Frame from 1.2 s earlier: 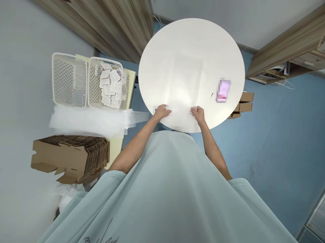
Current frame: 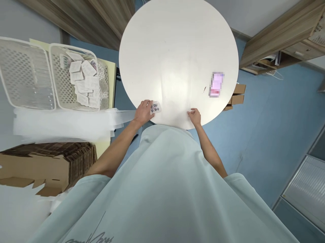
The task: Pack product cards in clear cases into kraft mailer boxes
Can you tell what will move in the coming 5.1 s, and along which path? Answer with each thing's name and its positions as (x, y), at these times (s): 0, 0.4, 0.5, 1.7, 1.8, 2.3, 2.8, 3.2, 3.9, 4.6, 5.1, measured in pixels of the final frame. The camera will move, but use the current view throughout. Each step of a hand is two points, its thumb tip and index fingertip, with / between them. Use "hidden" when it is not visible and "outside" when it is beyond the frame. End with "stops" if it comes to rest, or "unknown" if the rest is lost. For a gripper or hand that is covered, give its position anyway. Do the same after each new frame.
white foam wrapping sheet: (176, 84) (175, 83) (176, 83) (167, 81) (168, 81) (167, 79) (166, 80) (168, 79) (164, 79) (161, 74) (160, 74)
product card in clear case: (156, 107) (173, 109) (172, 110) (166, 115) (167, 114) (169, 112) (169, 112) hidden hidden hidden hidden
left hand: (155, 113)/(155, 103) (168, 115)/(173, 106) (168, 116)/(172, 106) (164, 111)/(165, 113) (164, 111)/(165, 112) (164, 111)/(164, 112) (164, 112)/(167, 109) (176, 119)/(174, 109) (170, 117)/(172, 108) (163, 105)/(163, 105) (161, 103)/(163, 105)
right hand: (188, 111)/(190, 110) (188, 114)/(188, 114) (187, 114)/(188, 115) (165, 117)/(166, 118) (168, 115)/(170, 116) (174, 111)/(175, 111) (173, 111)/(175, 111) (173, 110)/(175, 110) (178, 113)/(171, 107) (172, 102)/(173, 103) (171, 100)/(170, 97)

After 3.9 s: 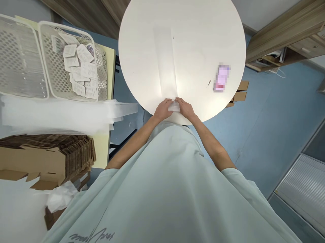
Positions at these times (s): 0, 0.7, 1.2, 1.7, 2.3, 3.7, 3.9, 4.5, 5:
white foam wrapping sheet: (167, 70) (163, 65) (163, 65) (168, 68) (168, 84) (169, 87) (168, 95) (169, 91) (169, 90)
left hand: (171, 111)/(174, 102) (164, 98)/(165, 99) (163, 96)/(164, 98) (169, 100)/(170, 89) (168, 116)/(170, 106) (167, 108)/(170, 98) (169, 118)/(169, 106) (165, 104)/(164, 107) (168, 100)/(171, 92)
right hand: (180, 108)/(174, 101) (174, 96)/(175, 97) (173, 93)/(172, 90) (172, 101)/(168, 91) (173, 115)/(172, 107) (173, 110)/(169, 99) (172, 117)/(170, 108) (173, 101)/(174, 99) (173, 100)/(169, 94)

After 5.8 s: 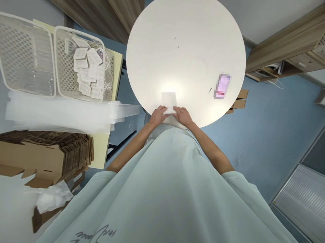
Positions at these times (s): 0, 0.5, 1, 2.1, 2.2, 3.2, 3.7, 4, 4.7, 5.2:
white foam wrapping sheet: (169, 104) (168, 100) (168, 103) (147, 91) stops
left hand: (169, 114)/(169, 110) (168, 105)/(164, 106) (167, 108)/(162, 100) (143, 94)/(142, 89) (143, 94)/(142, 90) (120, 123)/(117, 118) (63, 154)/(57, 149) (63, 162)/(60, 157) (55, 162)/(65, 156) (62, 161)/(69, 153)
right hand: (172, 113)/(172, 109) (173, 100)/(174, 95) (172, 107)/(173, 108) (151, 94)/(151, 95) (152, 94)/(151, 95) (145, 108)/(144, 109) (103, 129)/(110, 126) (74, 149)/(84, 144) (65, 161)/(63, 154) (80, 156)/(78, 148)

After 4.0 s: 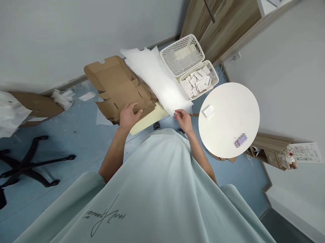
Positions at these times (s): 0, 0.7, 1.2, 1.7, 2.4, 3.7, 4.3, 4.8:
kraft mailer box: (117, 89) (117, 88) (117, 88) (114, 84) (216, 97) (218, 127) stops
left hand: (141, 110)/(139, 104) (135, 105)/(139, 106) (137, 108)/(142, 106) (124, 101)/(130, 95) (211, 117)/(220, 113) (204, 129)/(207, 128) (204, 127)/(205, 130) (206, 126)/(210, 122)
right hand: (175, 112)/(174, 112) (150, 112)/(147, 106) (151, 115)/(148, 108) (149, 115)/(147, 107) (245, 115)/(236, 115) (225, 139)/(226, 138) (213, 132)/(224, 129) (210, 136)/(221, 129)

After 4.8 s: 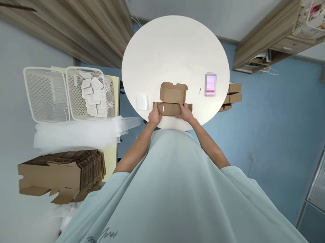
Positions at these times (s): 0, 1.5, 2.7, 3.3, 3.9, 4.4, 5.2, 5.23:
left hand: (160, 115)/(161, 105) (164, 112)/(163, 112) (162, 112)/(162, 114) (161, 113)/(162, 114) (162, 113)/(162, 114) (162, 113)/(163, 114) (143, 104)/(138, 103) (142, 104)/(136, 103)
right hand: (175, 118)/(179, 98) (174, 119)/(178, 99) (191, 112)/(190, 113) (180, 109)/(182, 109) (184, 110)/(183, 112) (184, 110)/(182, 112) (184, 112)/(185, 116) (184, 112)/(185, 116)

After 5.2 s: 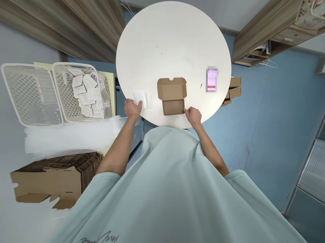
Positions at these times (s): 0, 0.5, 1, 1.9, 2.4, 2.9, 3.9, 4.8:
white foam wrapping sheet: (141, 99) (142, 100) (149, 103) (173, 108) (174, 107) stops
left hand: (141, 102)/(134, 101) (142, 102)/(135, 101) (149, 105)/(144, 107) (171, 111)/(166, 108) (169, 112)/(169, 106) unknown
right hand: (185, 109)/(187, 113) (187, 109)/(188, 112) (184, 107)/(185, 111) (176, 107)/(181, 113) (180, 106)/(179, 111) (177, 110)/(176, 110) (183, 89)/(184, 89) (183, 98)/(186, 89)

